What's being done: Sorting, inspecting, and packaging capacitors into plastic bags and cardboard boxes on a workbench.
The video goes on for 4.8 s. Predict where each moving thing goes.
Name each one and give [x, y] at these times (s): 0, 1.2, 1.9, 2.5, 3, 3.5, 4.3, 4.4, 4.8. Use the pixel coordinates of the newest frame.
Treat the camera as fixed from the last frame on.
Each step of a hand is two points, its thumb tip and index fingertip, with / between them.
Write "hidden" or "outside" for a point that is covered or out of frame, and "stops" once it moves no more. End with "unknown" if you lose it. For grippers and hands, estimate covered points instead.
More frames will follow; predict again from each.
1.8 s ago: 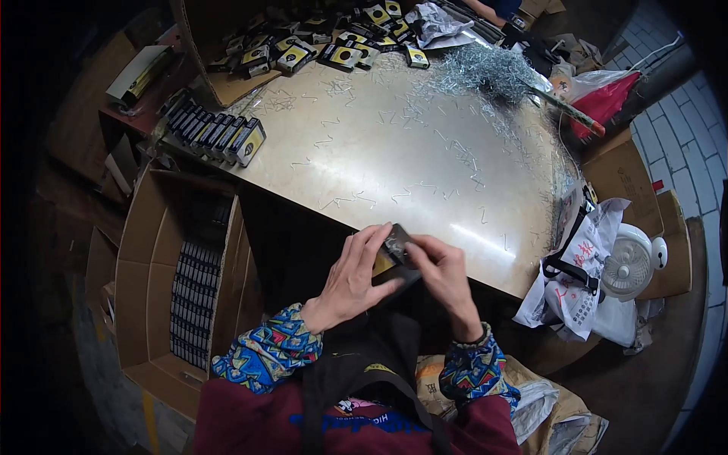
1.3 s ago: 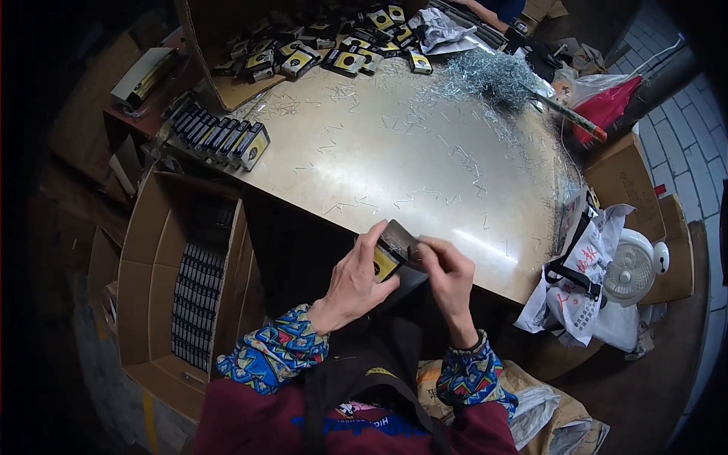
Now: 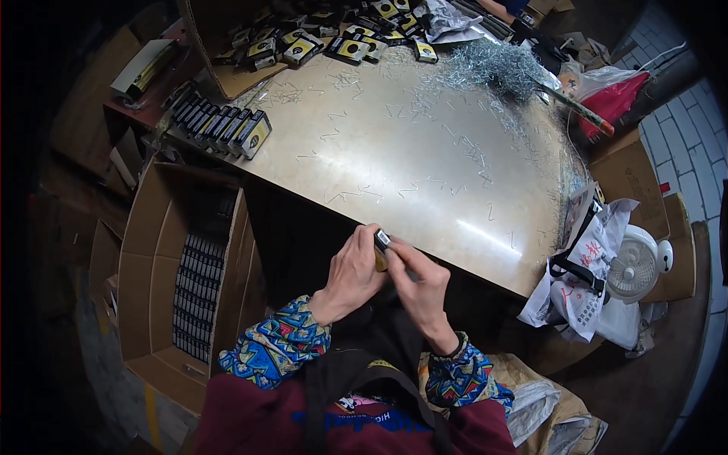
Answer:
small black and yellow box: [380, 250] hidden [279, 129] stops
small black and yellow box: [346, 50] [349, 46] [370, 107] [307, 270] [358, 318] [358, 314] [362, 310] [361, 309] [357, 304]
small black and yellow box: [371, 49] [368, 56] [375, 67] stops
bunch of silver metal clips: hidden [410, 83] [432, 156] [440, 178] [386, 199] [370, 292] [373, 304] [374, 304] [359, 298]
left hand: [386, 264]/[377, 229] [362, 51]/[348, 42] [357, 115]/[359, 99] [295, 248]/[307, 250] [360, 307]/[364, 298] [369, 320]/[361, 300] [371, 319]/[354, 294] stops
right hand: [392, 253]/[393, 240] [391, 85]/[397, 71] [424, 165]/[426, 144] [444, 181]/[457, 157] [366, 192]/[367, 171] [402, 271]/[394, 252] [348, 251]/[344, 213] [366, 264]/[358, 235] [375, 319]/[362, 301]

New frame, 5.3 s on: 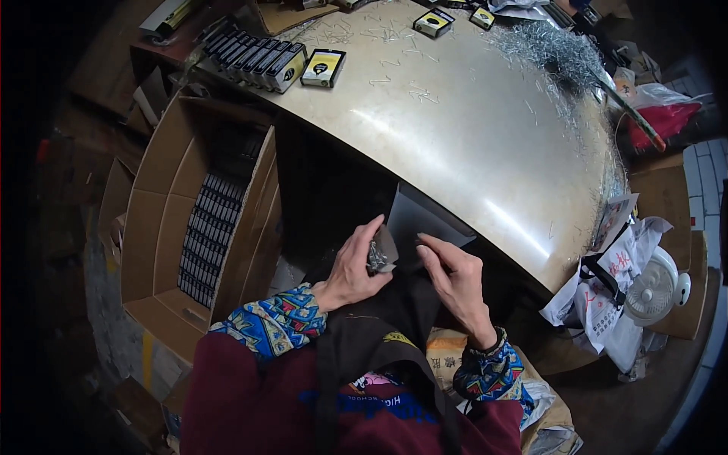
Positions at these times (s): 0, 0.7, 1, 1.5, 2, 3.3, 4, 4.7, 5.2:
small black and yellow box: [379, 255] [415, 236] [416, 231] [413, 226] [415, 228] [412, 224] [409, 225] [326, 148] [305, 56]
bunch of silver metal clips: [378, 255] [411, 232] [428, 220] [426, 216] hidden [419, 215] hidden hidden hidden
left hand: [386, 269]/[379, 215] [418, 252]/[412, 207] [421, 259]/[417, 203] [420, 244]/[412, 192] [417, 252]/[416, 204] [416, 238]/[417, 194] [406, 234]/[405, 197] [333, 149]/[322, 124] [305, 49]/[301, 45]
right hand: [419, 252]/[421, 236] [427, 215]/[445, 192] [441, 237]/[445, 227] [439, 232]/[444, 219] [447, 224]/[453, 210] [420, 233]/[429, 216] [419, 225]/[423, 211] [368, 121]/[370, 96] [321, 87]/[354, 43]

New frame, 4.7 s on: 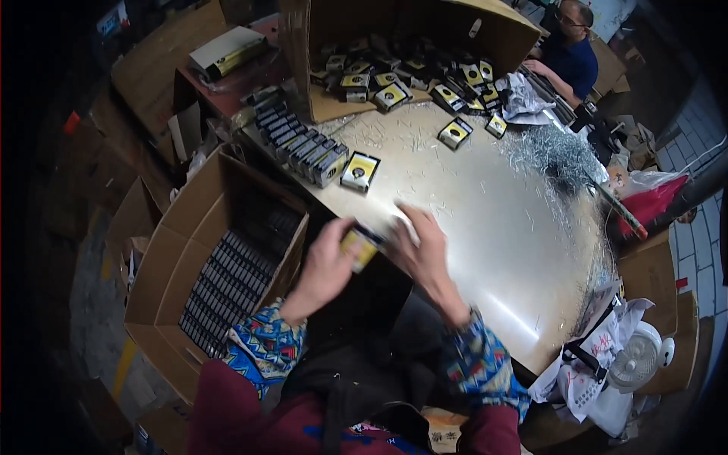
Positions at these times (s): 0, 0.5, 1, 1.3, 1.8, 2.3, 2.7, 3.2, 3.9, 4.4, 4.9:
small black and yellow box: [361, 247] [352, 159] [350, 164] [349, 168] [347, 173] stops
small black and yellow box: [455, 133] [455, 133] [464, 129] [443, 116] [370, 98] [334, 158] [355, 271] [361, 342] [381, 364] [377, 352] [402, 328]
bunch of silver metal clips: hidden hidden hidden hidden [406, 130] [436, 156] [473, 233] [476, 255] [410, 339] [380, 349] [408, 322]
left hand: [364, 246]/[356, 222] [349, 148]/[345, 142] [466, 140]/[451, 127] [449, 120]/[448, 111] [385, 98]/[382, 90] [345, 131]/[349, 131] [356, 245]/[367, 241] [367, 329]/[372, 322] [384, 350]/[388, 346] [370, 364]/[374, 329] [405, 343]/[399, 301]
right hand: [394, 225]/[399, 204] [357, 185]/[388, 148] [444, 180]/[449, 165] [468, 150]/[473, 141] [403, 129]/[411, 111] [417, 175]/[414, 156] [467, 243]/[465, 224] [475, 244]/[485, 223] [447, 336]/[439, 316] [392, 365]/[393, 346] [425, 337]/[437, 319]

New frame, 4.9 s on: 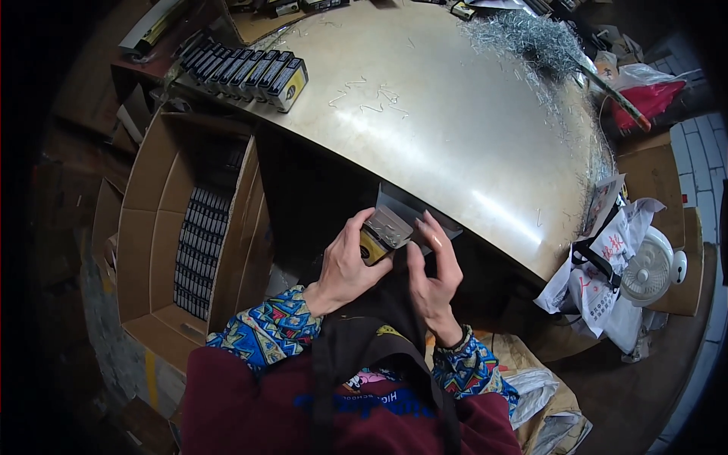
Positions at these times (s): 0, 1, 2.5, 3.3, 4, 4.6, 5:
small black and yellow box: [379, 240] [390, 236] [333, 87] stops
small black and yellow box: outside outside outside [362, 277] [369, 278] [359, 254] [374, 244]
bunch of silver metal clips: hidden hidden [520, 115] [446, 154] [383, 262] [362, 249] [364, 238]
left hand: [390, 258]/[372, 209] [396, 247]/[388, 211] [348, 16]/outside [367, 263]/[370, 253] [378, 284]/[372, 262] [365, 270]/[349, 225] [384, 254]/[372, 221]
right hand: [410, 247]/[419, 223] [403, 238]/[407, 224] [506, 111]/[522, 106] [430, 143]/[437, 120] [420, 254]/[407, 237] [378, 277]/[379, 256] [383, 252]/[385, 232]

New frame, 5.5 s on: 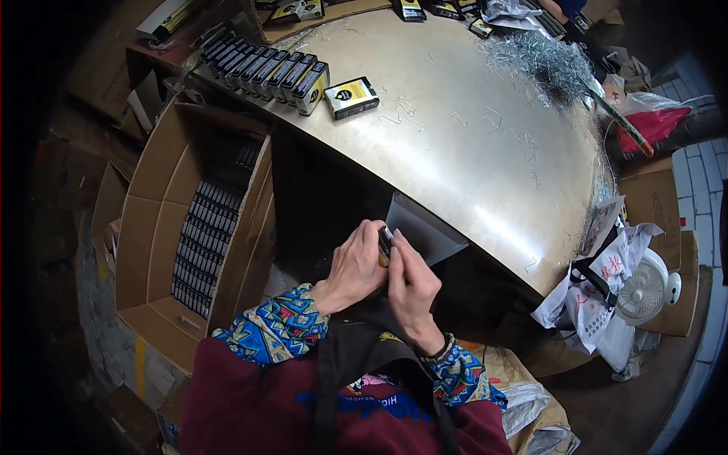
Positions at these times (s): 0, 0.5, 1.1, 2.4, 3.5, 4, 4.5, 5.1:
small black and yellow box: [384, 246] [378, 219] [384, 214] [344, 99] stops
small black and yellow box: [307, 9] [307, 9] [307, 9] [320, 3] [445, 144] [398, 168] [364, 278] [374, 293]
bunch of silver metal clips: [377, 232] [384, 215] hidden hidden hidden hidden hidden hidden
bunch of silver metal clips: hidden hidden hidden hidden [557, 127] [496, 124] [452, 150] [404, 259]
left hand: [389, 252]/[382, 226] [385, 227]/[370, 195] [386, 219]/[376, 193] [331, 21]/[323, 6] [418, 178]/[426, 127] [392, 171]/[385, 148] [368, 265]/[369, 258] [376, 277]/[376, 269]
right hand: [394, 250]/[397, 237] [397, 220]/[395, 207] [395, 217]/[399, 202] [405, 134]/[430, 98] [549, 121]/[555, 114] [482, 136]/[482, 118] [434, 146]/[443, 121] [421, 171]/[412, 142]

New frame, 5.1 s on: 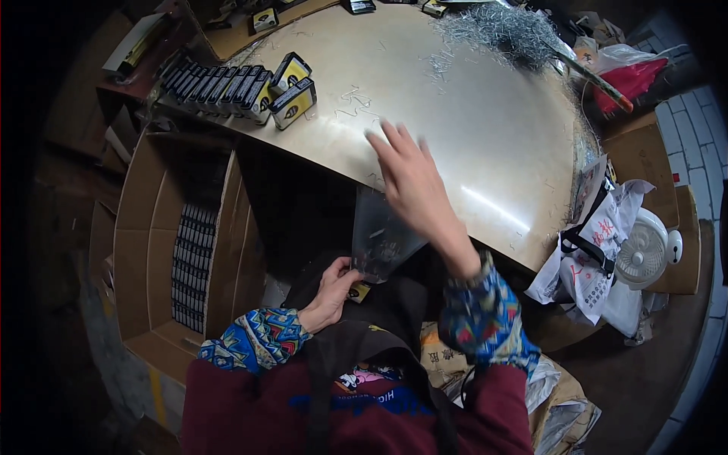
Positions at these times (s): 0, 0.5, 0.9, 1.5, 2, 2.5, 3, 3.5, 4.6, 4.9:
small black and yellow box: [358, 290] [365, 283] [361, 274] [363, 248] [377, 242] [376, 227] [373, 219] [331, 118] [283, 154] [283, 154]
bunch of silver metal clips: [379, 253] [369, 271] [363, 265] [364, 246] [375, 235] hidden hidden hidden hidden hidden
left hand: [360, 274]/[360, 266] [375, 290]/[359, 264] [366, 289]/[351, 258] [364, 270]/[348, 217] [382, 260]/[368, 218] [382, 242]/[366, 204] [370, 233]/[361, 204] [327, 128]/[328, 89] [269, 29]/[256, 17] [270, 29]/[257, 15]
right hand: [383, 162]/[369, 133] [414, 224]/[381, 195] [372, 291]/[357, 269] [383, 253]/[384, 245] [378, 256]/[380, 236] [382, 240]/[384, 218] [375, 231]/[379, 214] [396, 174]/[395, 158] [507, 42]/[505, 37] [468, 32]/[467, 24]

